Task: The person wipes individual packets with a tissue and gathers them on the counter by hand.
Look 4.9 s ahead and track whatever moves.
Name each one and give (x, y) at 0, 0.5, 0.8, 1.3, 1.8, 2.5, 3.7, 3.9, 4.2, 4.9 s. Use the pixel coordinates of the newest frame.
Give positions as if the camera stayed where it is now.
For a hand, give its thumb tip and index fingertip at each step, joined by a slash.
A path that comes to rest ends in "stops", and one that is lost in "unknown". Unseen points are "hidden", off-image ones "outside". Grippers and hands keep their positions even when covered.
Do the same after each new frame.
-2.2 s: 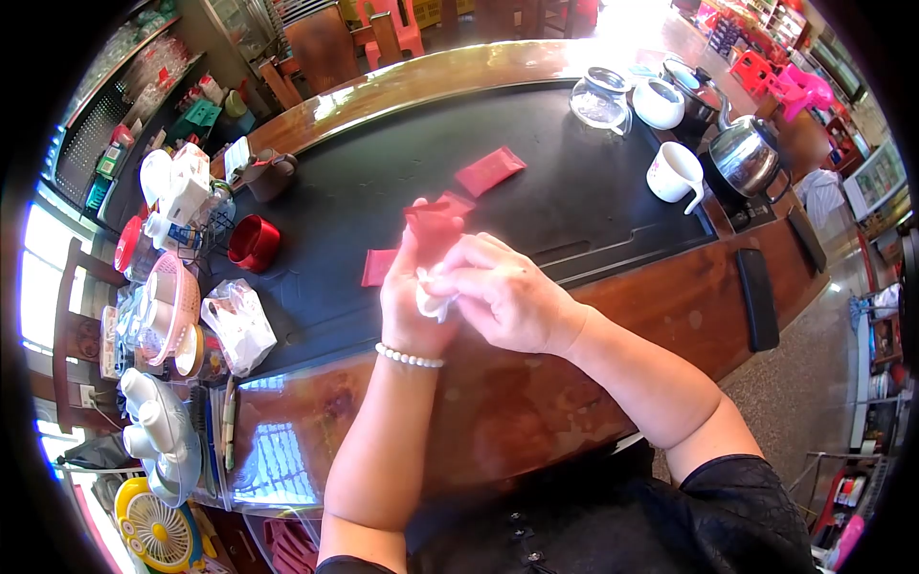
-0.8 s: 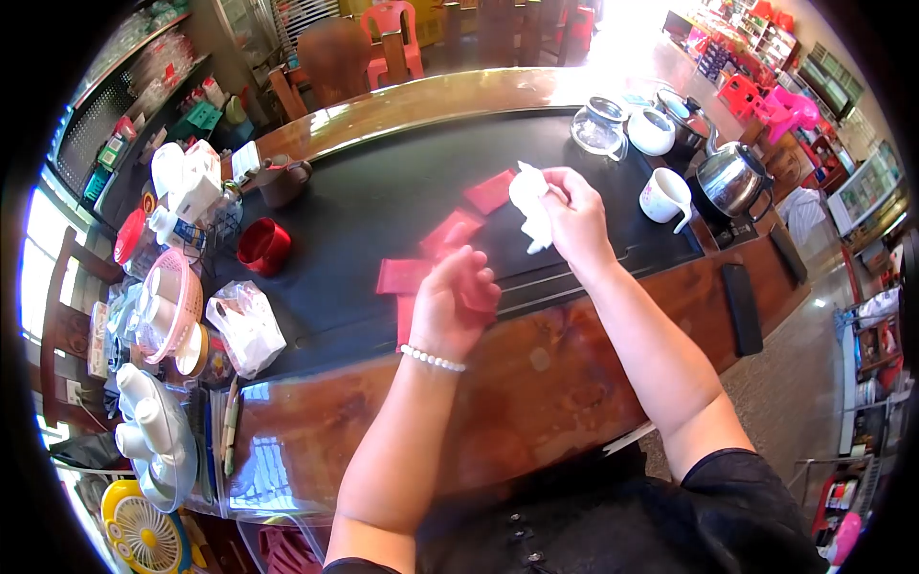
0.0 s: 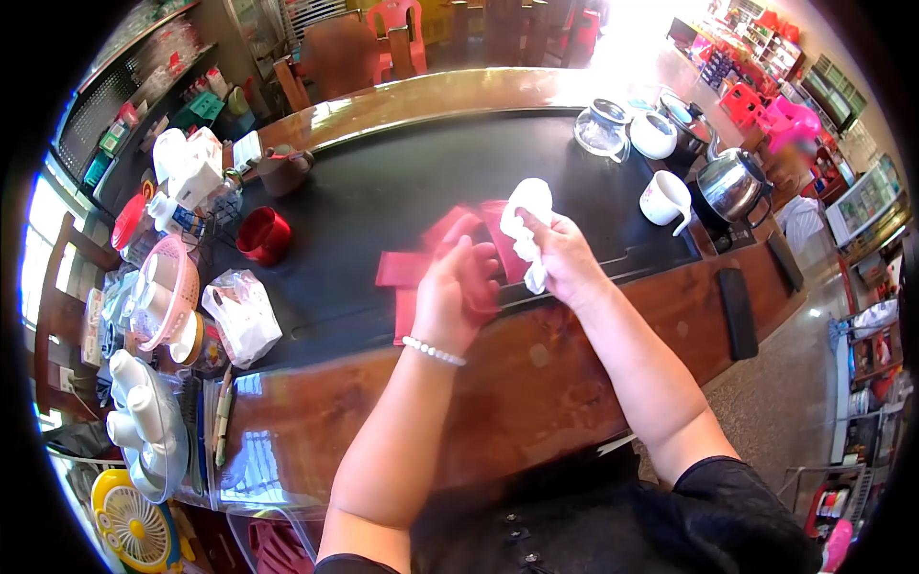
white tissue: (528, 227) (518, 230) (533, 222) (511, 255) (518, 236) (513, 243) (500, 207) (506, 216) (484, 246) (480, 212)
red packet: (478, 291) (492, 309) (504, 317) (478, 308) (484, 308) (497, 317) (496, 315) (500, 314) (476, 299) (461, 285)
red packet: (503, 240) (494, 256) (489, 253) (481, 249) (481, 237) (493, 291) (492, 283) (496, 263) (463, 243) (435, 257)
left hand: (462, 239)/(473, 224) (492, 248)/(504, 228) (512, 256)/(522, 241) (476, 241)/(476, 225) (474, 244)/(474, 225) (490, 244)/(514, 239) (472, 248)/(497, 236) (475, 239)/(497, 231) (448, 234)/(479, 223) (452, 245)/(451, 229)
right hand: (522, 209)/(509, 217) (499, 233)/(504, 210) (515, 219)/(520, 211) (490, 266)/(489, 225) (511, 225)/(501, 223) (516, 219)/(507, 219) (515, 242)/(499, 227) (522, 230)/(511, 212) (507, 272)/(494, 263) (497, 268)/(470, 239)

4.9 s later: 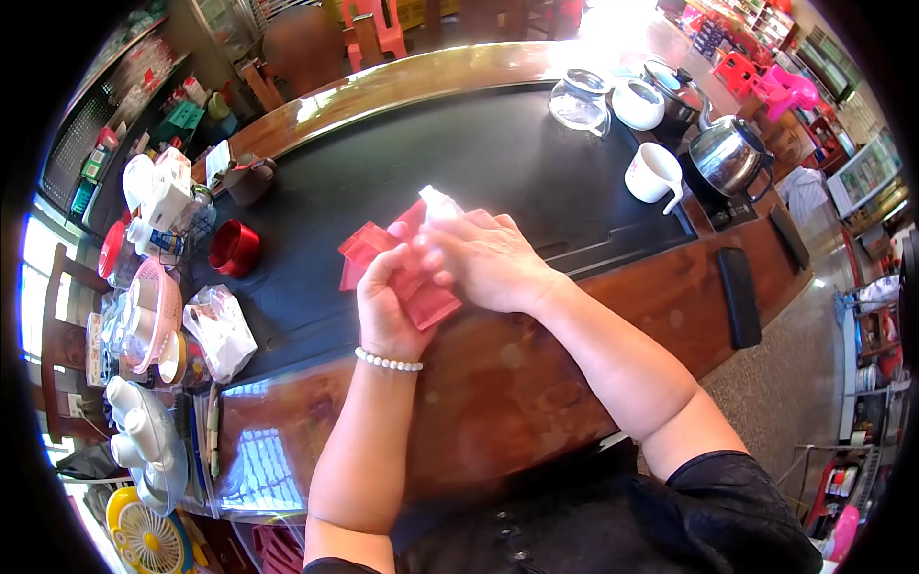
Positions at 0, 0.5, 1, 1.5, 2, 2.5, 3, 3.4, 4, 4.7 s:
white tissue: (438, 205) (456, 255) (492, 253) (502, 204) (469, 202) (489, 245) (468, 264) (487, 215) (509, 218) (487, 248)
red packet: (388, 261) (387, 264) (395, 249) (382, 254) (415, 249) (368, 254) (380, 252) (389, 247) (405, 248) (410, 243)
red packet: (411, 222) (440, 239) (441, 218) (427, 226) (460, 260) (435, 253) (409, 228) (428, 238) (462, 252) (452, 271)
left hand: (401, 248)/(402, 230) (402, 248)/(401, 238) (432, 239)/(431, 220) (427, 252)/(424, 230) (461, 271)/(460, 236) (403, 235)/(407, 215) (422, 240)/(429, 236) (433, 242)/(429, 241) (451, 253)/(457, 244) (431, 232)/(468, 245)
right hand: (460, 265)/(430, 235) (474, 251)/(461, 223) (468, 201)/(464, 214) (503, 185)/(496, 172) (480, 206)/(477, 198) (475, 220)/(476, 198) (453, 241)/(459, 233) (490, 191)/(481, 171) (503, 183)/(477, 188) (479, 215)/(474, 208)

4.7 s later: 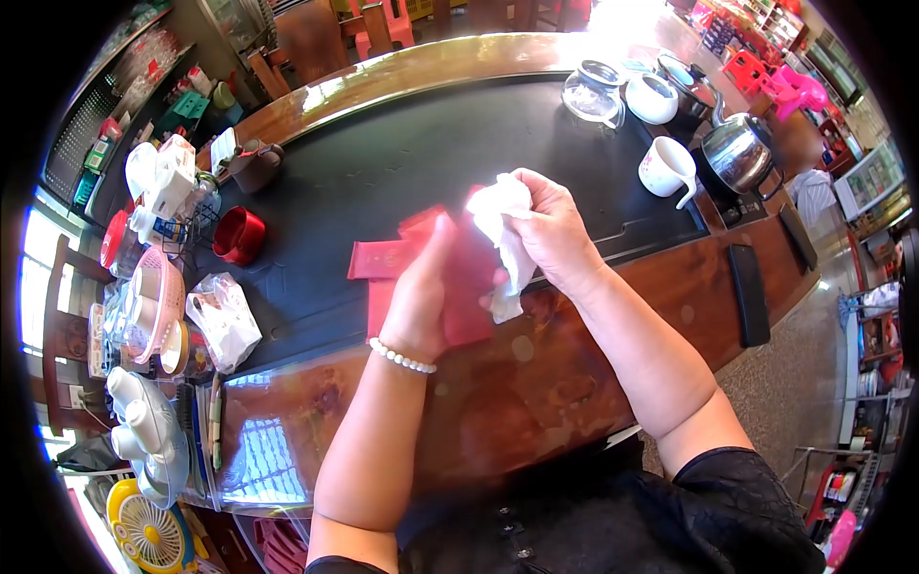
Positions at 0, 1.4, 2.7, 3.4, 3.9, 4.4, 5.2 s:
white tissue: (503, 237) (492, 250) (494, 269) (510, 247) (482, 264) (484, 258) (487, 258)
red packet: (448, 280) (441, 270) (428, 269) (443, 266) (417, 264) (413, 272) (440, 269)
red packet: (424, 230) (423, 231) (405, 236) (432, 236) (391, 239) (381, 248) (418, 231)
red packet: (474, 258) (469, 241) (448, 226) (479, 244) (436, 214) (426, 215) (464, 234)
left hand: (445, 220)/(484, 234) (446, 231)/(476, 222) (441, 225)/(463, 213) (477, 245)/(483, 228) (432, 226)/(457, 212) (432, 220)/(451, 212) (446, 227)/(473, 222)
right hand: (494, 203)/(489, 196) (466, 219)/(467, 204) (482, 258)/(448, 187) (493, 188)/(475, 192) (470, 229)/(460, 223) (477, 220)/(463, 214) (469, 234)/(461, 209)

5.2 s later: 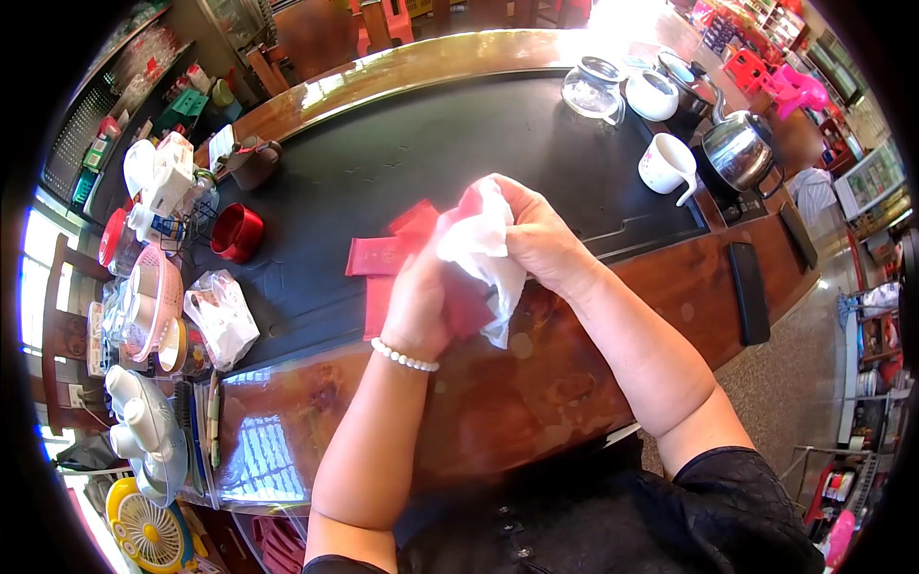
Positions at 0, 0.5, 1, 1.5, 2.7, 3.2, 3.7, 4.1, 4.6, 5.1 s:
white tissue: (485, 254) (497, 241) (440, 298) (447, 275) (490, 243) (478, 251) (489, 245) (491, 245) (510, 238) (513, 247)
red packet: (438, 265) (417, 263) (552, 365) (548, 352) (398, 241) (389, 245) (389, 242) (405, 241) (410, 241) (426, 244)
red packet: (416, 227) (390, 230) (541, 356) (536, 345) (405, 230) (396, 235) (398, 232) (413, 232) (420, 233) (434, 238)
red packet: (462, 230) (430, 224) (527, 330) (519, 318) (418, 221) (408, 226) (409, 226) (426, 226) (436, 230) (457, 238)
red packet: hidden hidden (422, 239) (447, 223) (442, 204) (433, 204) (430, 200) (456, 203) (470, 214) (482, 226)
left hand: (444, 223)/(471, 218) (436, 242)/(460, 219) (542, 395)/(579, 360) (543, 386)/(574, 348) (443, 226)/(448, 205) (428, 225)/(452, 214) (445, 234)/(445, 216) (462, 250)/(459, 224) (473, 254)/(469, 224) (484, 267)/(483, 242)
right hand: (467, 230)/(460, 205) (488, 199)/(467, 191) (450, 291)/(423, 241) (455, 267)/(452, 236) (474, 205)/(462, 209) (467, 227)/(463, 217) (475, 206)/(462, 211) (478, 197)/(468, 196) (500, 182)/(485, 179) (508, 184)/(490, 197)

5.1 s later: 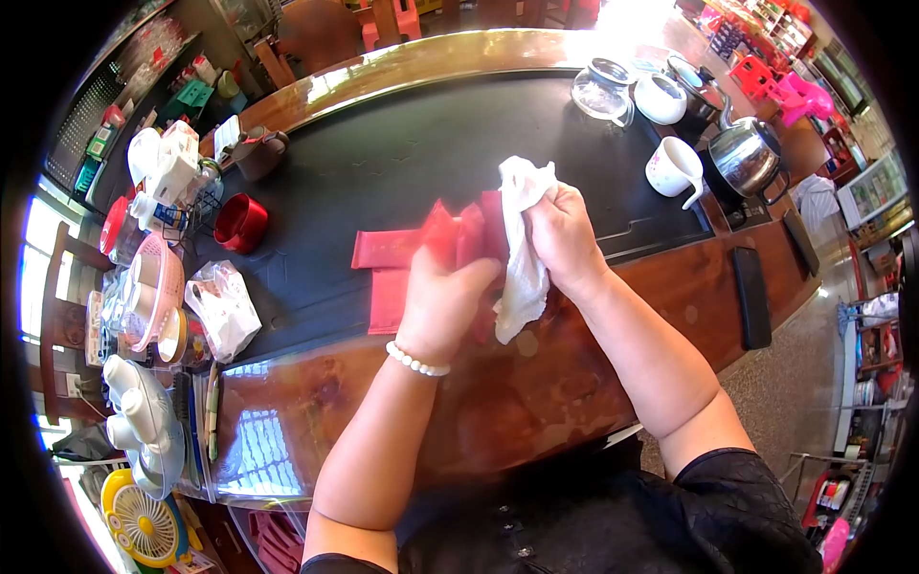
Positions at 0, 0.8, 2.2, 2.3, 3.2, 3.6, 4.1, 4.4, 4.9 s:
white tissue: (523, 244) (534, 236) (514, 248) (510, 251) (501, 258) (515, 247) (502, 263) (508, 252) (504, 264)
red packet: (435, 238) (387, 237) (417, 234) (421, 233) (394, 237) (399, 237) (414, 237) (430, 237) (394, 238)
red packet: (444, 232) (399, 228) (427, 226) (432, 225) (404, 229) (411, 227) (424, 228) (439, 230) (406, 230)
red packet: (467, 234) (415, 226) (443, 220) (448, 221) (417, 222) (426, 221) (437, 224) (453, 230) (419, 223)
red packet: (492, 222) (461, 202) (477, 217) (475, 222) (460, 210) (477, 212) (473, 195) (473, 219) (452, 198)
left hand: (494, 263)/(493, 238) (446, 235)/(449, 217) (474, 238)/(472, 222) (477, 243)/(475, 224) (445, 230)/(458, 221) (457, 228)/(461, 217) (473, 251)/(473, 224) (485, 262)/(486, 225) (449, 241)/(465, 232)
right hand: (519, 181)/(501, 194) (565, 153)/(522, 149) (511, 193)/(488, 193) (499, 204)/(481, 201) (485, 219)/(463, 206) (504, 189)/(489, 190) (476, 222)/(473, 188) (482, 200)/(482, 205) (485, 225)/(466, 190)

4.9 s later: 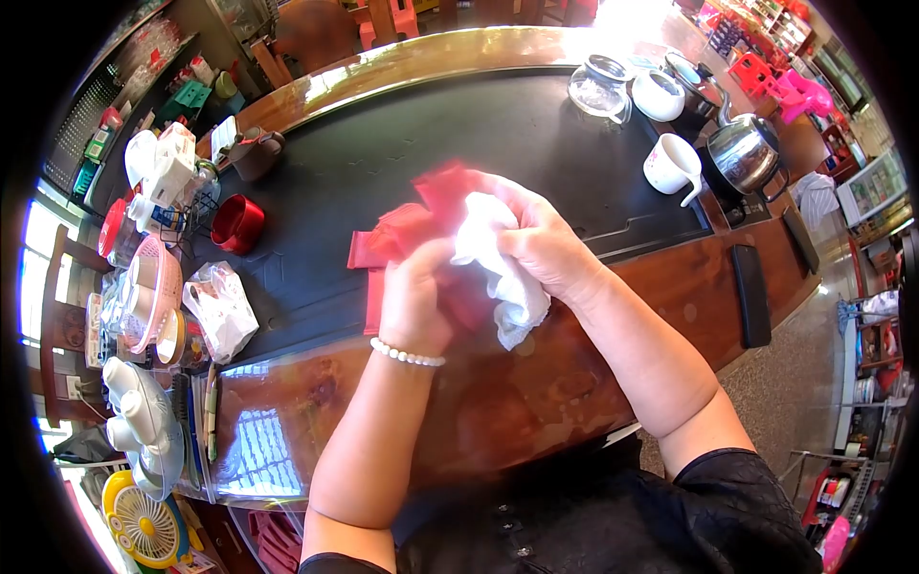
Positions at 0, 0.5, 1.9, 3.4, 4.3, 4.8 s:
white tissue: (500, 263) (515, 251) (516, 244) (516, 252) (504, 223) (493, 240)
red packet: (389, 238) (378, 233) (379, 238) (380, 238) (368, 241) (379, 241)
red packet: (401, 230) (390, 224) (389, 227) (391, 227) (381, 229) (394, 229)
red packet: (414, 222) (403, 219) (401, 220) (404, 218) (394, 224) (407, 222)
red packet: (447, 197) (455, 201) (456, 210) (480, 195) (448, 201) (450, 209)
left hand: (445, 240)/(460, 231) (430, 213)/(434, 219) (433, 220)/(442, 221) (431, 214)/(436, 206) (427, 232)/(407, 211) (442, 233)/(421, 209)
right hand: (480, 224)/(461, 188) (499, 194)/(480, 198) (505, 179)/(488, 183) (518, 174)/(499, 173) (531, 168)/(485, 155) (496, 195)/(478, 182)

